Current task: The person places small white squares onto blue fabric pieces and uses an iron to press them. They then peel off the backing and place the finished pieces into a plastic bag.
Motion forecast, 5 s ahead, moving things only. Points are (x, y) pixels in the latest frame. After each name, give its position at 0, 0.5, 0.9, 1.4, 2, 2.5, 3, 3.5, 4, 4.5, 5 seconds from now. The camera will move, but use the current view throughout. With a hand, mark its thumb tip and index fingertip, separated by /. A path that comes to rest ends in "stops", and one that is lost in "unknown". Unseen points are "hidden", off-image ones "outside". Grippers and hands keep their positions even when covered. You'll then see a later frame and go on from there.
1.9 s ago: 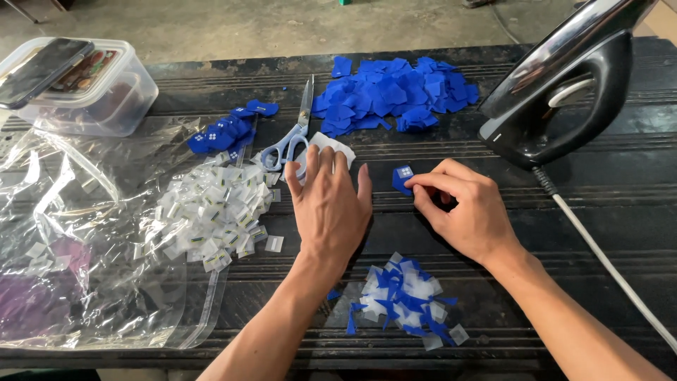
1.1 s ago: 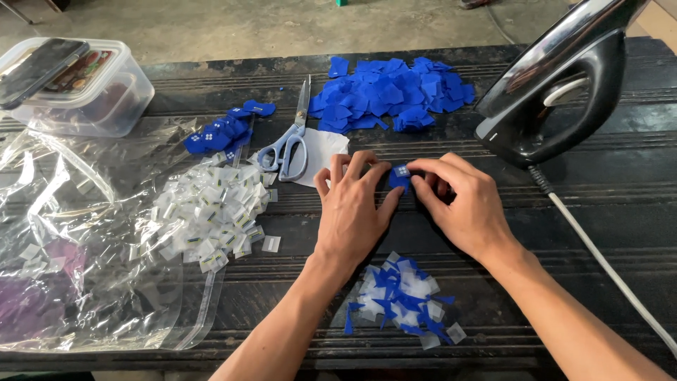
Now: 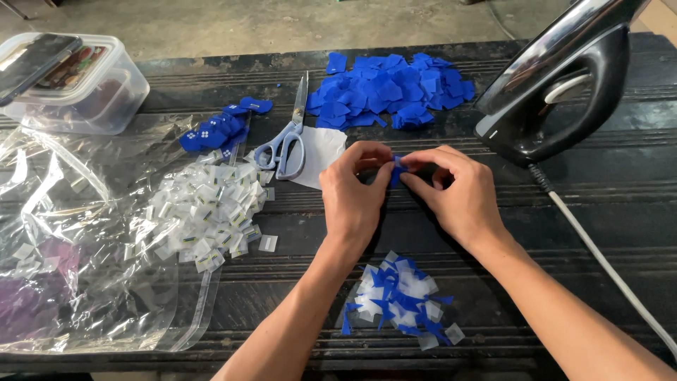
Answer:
blue fabric piece: (397, 173) (392, 166) (398, 164) (397, 166) (399, 167) (380, 157) (381, 159) (335, 133) (223, 117) (209, 134) (209, 134)
translucent backing square: (399, 162) (397, 154) (401, 153) (400, 155) (405, 155) (395, 234) (411, 267) (395, 201) (396, 200) (392, 183) (400, 175)
left hand: (390, 167)/(391, 150) (385, 162)/(380, 138) (393, 167)/(386, 142) (390, 169)/(384, 139) (389, 169)/(385, 136) (372, 161)/(362, 135) (372, 160)/(362, 135) (325, 129)/(326, 122) (233, 115)/(227, 105) (361, 158)/(374, 149) (367, 167)/(377, 156)
right hand: (403, 177)/(403, 160) (399, 167)/(402, 155) (393, 164)/(402, 156) (397, 165)/(402, 158) (409, 159)/(408, 153) (400, 230)/(400, 224) (404, 270)/(399, 251) (394, 198)/(392, 196) (393, 199)/(393, 197) (396, 180)/(397, 176) (396, 183)/(405, 167)

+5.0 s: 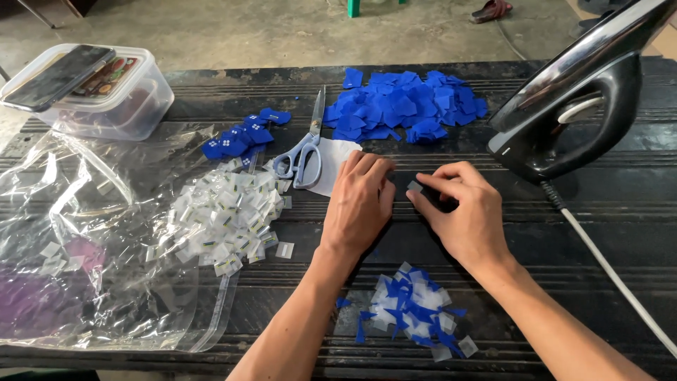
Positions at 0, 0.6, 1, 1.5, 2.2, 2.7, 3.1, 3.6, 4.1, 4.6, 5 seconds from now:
translucent backing square: (415, 187) (421, 237) stops
blue fabric piece: hidden hidden hidden hidden hidden hidden (417, 134) (419, 133) (397, 180) (403, 190) (402, 191)
left hand: (384, 179)/(393, 169) (383, 178)/(389, 171) (387, 178)/(389, 175) (385, 177)/(389, 175) (384, 180)/(387, 176) (386, 180)/(388, 176) (386, 181)/(388, 176) (387, 181)/(389, 176) (380, 178)/(391, 177) (389, 186)/(402, 189) (388, 186)/(404, 184)
right hand: (412, 195)/(421, 180) (428, 157)/(428, 152) (423, 138)/(418, 131) (419, 141)/(418, 131) (414, 149)/(418, 135) (425, 146)/(422, 136) (422, 145)/(420, 141) (419, 148)/(417, 145) (405, 192)/(403, 189) (406, 195)/(407, 181) (408, 194)/(409, 178)

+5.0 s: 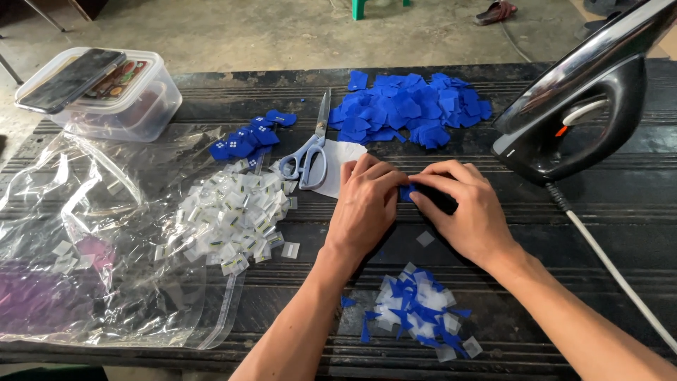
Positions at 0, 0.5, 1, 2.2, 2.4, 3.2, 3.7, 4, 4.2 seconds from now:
small white transfer square: hidden hidden hidden hidden hidden (306, 167) (420, 177) stops
left hand: (393, 187)/(408, 186) (388, 189)/(401, 183) (258, 191)/(262, 184) (258, 206)/(240, 165) (257, 202)/(243, 165) (304, 178)/(276, 135) (414, 189)/(416, 145) (413, 183)/(413, 149) (412, 178)/(411, 148)
right hand: (413, 196)/(414, 180) (411, 193)/(412, 179) (414, 188)/(412, 177) (415, 189)/(413, 180) (415, 188)/(413, 179) (417, 184)/(413, 177) (421, 185)/(419, 171) (424, 179)/(423, 167) (424, 183)/(423, 167)

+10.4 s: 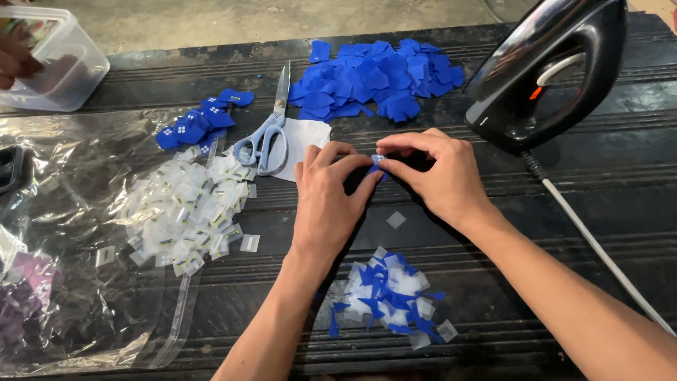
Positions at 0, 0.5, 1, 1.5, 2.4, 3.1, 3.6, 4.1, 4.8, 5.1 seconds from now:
left hand: (380, 175)/(372, 166) (379, 175)/(373, 166) (379, 173)/(372, 164) (380, 173)/(372, 163) (380, 173)/(371, 165) (380, 174)/(372, 165) (380, 173)/(372, 166) (381, 172)/(372, 163) (375, 166)/(369, 160) (337, 166)/(317, 137)
right hand: (379, 161)/(379, 146) (381, 162)/(379, 148) (381, 161)/(378, 152) (382, 161)/(380, 148) (381, 160)/(379, 145) (380, 161)/(378, 146) (380, 162)/(379, 145) (382, 156)/(379, 141) (393, 143)/(389, 137) (402, 140)/(392, 134)

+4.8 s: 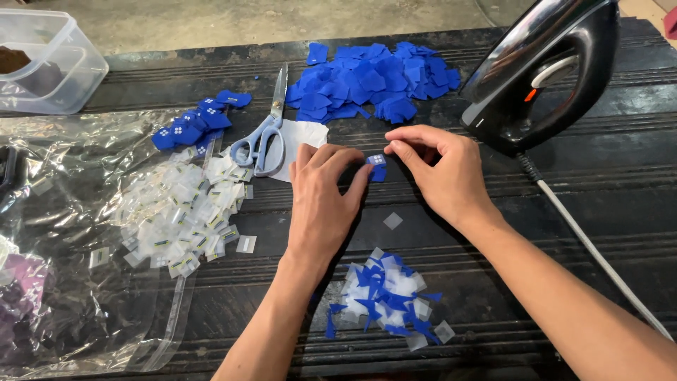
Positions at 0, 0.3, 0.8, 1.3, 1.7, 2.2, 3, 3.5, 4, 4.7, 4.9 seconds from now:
white pressing sheet: (299, 146) (307, 145) (326, 135) (373, 144) (378, 162) (383, 172) (384, 180) stops
left hand: (372, 167)/(366, 161) (334, 167)/(314, 138) (340, 146)/(323, 121) (394, 171)/(375, 135) (356, 161)/(343, 137) (357, 173)/(350, 145) (380, 179)/(362, 159) (373, 175)/(362, 159) stops
right hand: (389, 144)/(385, 139) (399, 141)/(388, 136) (402, 129)/(387, 140) (399, 141)/(394, 153) (396, 150)/(397, 137) (393, 160)/(397, 140) (389, 165)/(389, 160) (390, 165)/(390, 160) (396, 153)/(394, 149) (569, 114)/(573, 147) (592, 68)/(638, 93)

